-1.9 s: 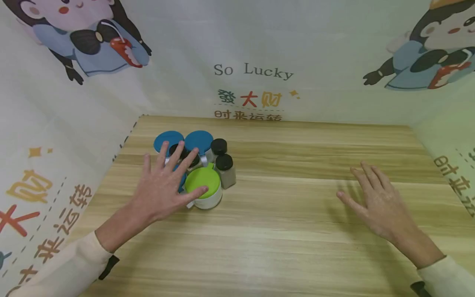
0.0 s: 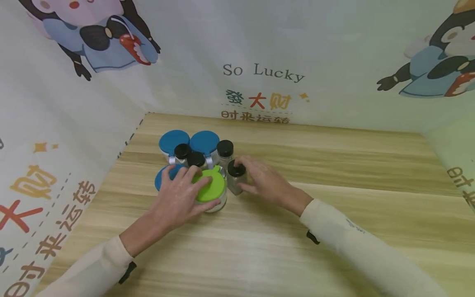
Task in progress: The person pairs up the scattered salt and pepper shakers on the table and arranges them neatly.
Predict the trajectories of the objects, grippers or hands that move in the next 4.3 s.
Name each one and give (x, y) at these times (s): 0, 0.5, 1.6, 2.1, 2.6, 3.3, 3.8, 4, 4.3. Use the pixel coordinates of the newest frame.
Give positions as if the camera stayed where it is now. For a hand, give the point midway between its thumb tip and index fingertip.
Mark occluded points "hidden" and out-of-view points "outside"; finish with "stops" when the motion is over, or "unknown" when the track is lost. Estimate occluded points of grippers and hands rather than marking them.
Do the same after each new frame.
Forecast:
green-lidded seasoning jar: (210, 190) (212, 191) (233, 193) (233, 191) (236, 191) (272, 182) (303, 171) (317, 167) (332, 164)
black-capped shaker with gray spice: (237, 177) (250, 178) (256, 181) (259, 184) (262, 185) (299, 181) (330, 172) (342, 169) (356, 166)
left hand: (211, 188) (212, 190) (235, 196) (239, 195) (239, 193) (271, 185) (299, 176) (311, 172) (324, 168)
right hand: (231, 174) (243, 174) (250, 177) (252, 179) (255, 179) (290, 175) (318, 168) (330, 165) (344, 162)

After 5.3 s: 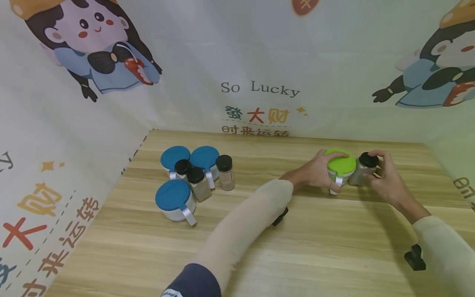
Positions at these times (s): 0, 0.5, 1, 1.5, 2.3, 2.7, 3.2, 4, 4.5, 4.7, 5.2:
blue-lidded seasoning jar: (175, 200) (175, 200) (175, 200) (175, 200) (175, 199) (176, 199) (175, 203) (211, 206) (240, 192) (251, 185) (265, 170)
black-capped shaker with pinkish spice: (226, 172) (226, 172) (226, 172) (226, 172) (223, 172) (225, 173) (226, 175) (239, 195) (266, 187) (276, 181) (288, 167)
left hand: (331, 171) (329, 149) (305, 131) (222, 135) (183, 195) (184, 196) (182, 199) (216, 207) (242, 195) (252, 189) (264, 174)
right hand: (353, 163) (356, 147) (318, 150) (262, 163) (219, 169) (218, 169) (220, 171) (233, 191) (257, 182) (266, 177) (278, 162)

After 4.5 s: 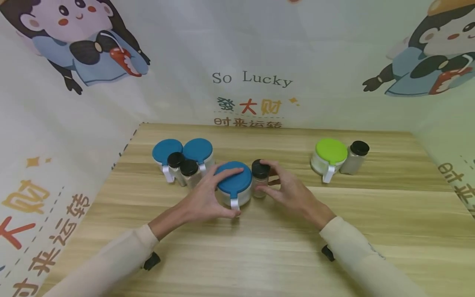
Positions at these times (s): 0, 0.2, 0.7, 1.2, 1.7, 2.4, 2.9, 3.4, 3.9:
blue-lidded seasoning jar: (234, 184) (245, 178) (259, 162) (265, 154) stops
black-capped shaker with pinkish spice: (260, 178) (270, 172) (282, 158) (286, 150) stops
left hand: (236, 187) (246, 181) (258, 166) (262, 156) (262, 156) (260, 147) (234, 116) (162, 98) (164, 153)
right hand: (251, 174) (260, 169) (271, 154) (276, 146) (276, 146) (281, 143) (262, 146) (230, 148) (175, 159)

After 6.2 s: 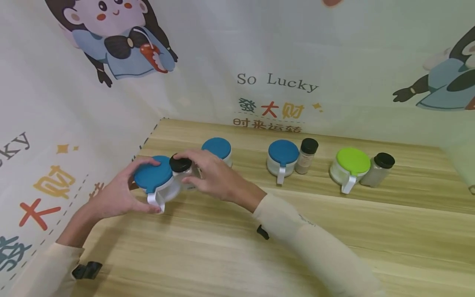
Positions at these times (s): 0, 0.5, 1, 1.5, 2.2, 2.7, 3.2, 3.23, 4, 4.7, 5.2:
blue-lidded seasoning jar: (157, 180) (187, 213) (248, 230) (320, 226) (364, 211) (371, 212) stops
black-capped shaker with white contents: (183, 172) (218, 202) (279, 223) (351, 222) (395, 207) (404, 210) stops
left hand: (162, 183) (189, 215) (248, 234) (314, 229) (356, 215) (364, 216) (360, 209) (358, 207) (351, 200) (303, 152) (223, 111)
right hand: (179, 169) (211, 196) (269, 215) (335, 215) (378, 202) (386, 203) (396, 204) (396, 204) (396, 195) (345, 171) (270, 160)

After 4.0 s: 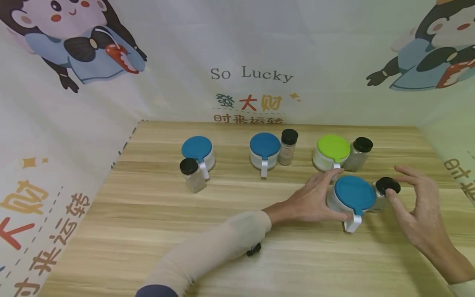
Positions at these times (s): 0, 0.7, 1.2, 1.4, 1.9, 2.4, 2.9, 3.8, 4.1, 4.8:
blue-lidded seasoning jar: (198, 153) (198, 153) (198, 153) (198, 153) (197, 153) (195, 150) (194, 165) (204, 186) (222, 192) (266, 196)
black-capped shaker with beige spice: (193, 175) (193, 175) (193, 175) (193, 175) (193, 177) (196, 180) (221, 175) (232, 181) (250, 188) (292, 193)
left hand: (333, 188) (280, 145) (198, 109) (190, 119) (195, 143) (192, 141) (191, 159) (207, 190) (223, 196) (260, 199)
right hand: (374, 180) (321, 161) (247, 156) (213, 161) (190, 175) (190, 177) (212, 169) (225, 175) (242, 183) (282, 189)

